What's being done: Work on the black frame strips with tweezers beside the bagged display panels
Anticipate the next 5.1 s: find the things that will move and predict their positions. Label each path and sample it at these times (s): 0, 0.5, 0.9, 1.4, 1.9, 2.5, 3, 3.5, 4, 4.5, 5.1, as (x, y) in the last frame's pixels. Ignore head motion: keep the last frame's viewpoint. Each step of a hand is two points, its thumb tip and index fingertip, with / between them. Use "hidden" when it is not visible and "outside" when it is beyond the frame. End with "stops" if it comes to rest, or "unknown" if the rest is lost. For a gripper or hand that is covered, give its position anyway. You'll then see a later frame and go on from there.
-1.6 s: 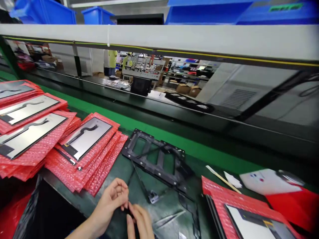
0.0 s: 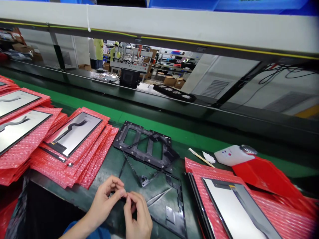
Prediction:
metal tweezers: (159, 197) (159, 197) (159, 197) (148, 194) (123, 183) (121, 175) (121, 176) (119, 180) (126, 175) (126, 177) (123, 173)
left hand: (123, 189)/(122, 186) (123, 190)/(122, 191) (116, 184)/(118, 180) (120, 198)/(119, 172) (119, 196)/(121, 166) (119, 195)/(121, 165) (119, 196)/(120, 164) (119, 197)/(121, 165) (119, 198)/(125, 176) (117, 202)/(121, 183) (116, 201)/(120, 188)
right hand: (129, 199)/(126, 196) (131, 199)/(128, 202) (164, 201)/(159, 190) (158, 201)/(154, 199) (133, 188)/(129, 189) (134, 189)/(126, 183) (133, 191)/(126, 185) (129, 193)/(125, 191) (136, 188)/(132, 184) (135, 188)/(132, 183) (132, 182)/(128, 183)

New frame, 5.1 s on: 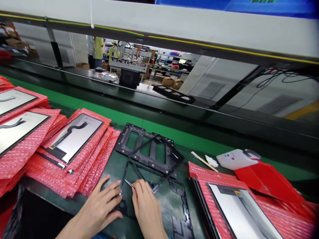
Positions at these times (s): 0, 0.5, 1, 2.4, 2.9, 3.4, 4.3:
metal tweezers: (131, 185) (130, 181) (130, 179) hidden hidden hidden (127, 179)
right hand: (137, 190)/(132, 191) (135, 186)/(131, 188) (136, 183)/(132, 186) unknown

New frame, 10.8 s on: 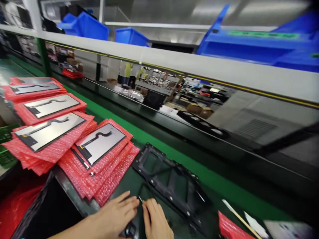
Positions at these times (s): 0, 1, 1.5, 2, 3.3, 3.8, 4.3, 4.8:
left hand: (136, 236)/(140, 212) outside/(141, 215) outside/(142, 215) outside/(142, 214) outside/(143, 214) stops

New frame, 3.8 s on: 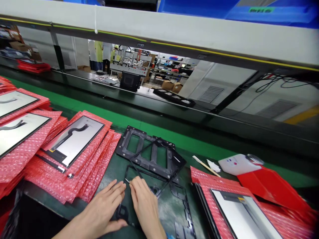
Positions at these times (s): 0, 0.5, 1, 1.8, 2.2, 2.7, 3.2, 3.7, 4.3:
left hand: (124, 222)/(129, 195) (124, 222)/(129, 195) (124, 221)/(129, 195) (124, 221)/(127, 194) (125, 223)/(128, 195) (124, 223)/(128, 195) (124, 229)/(128, 198) stops

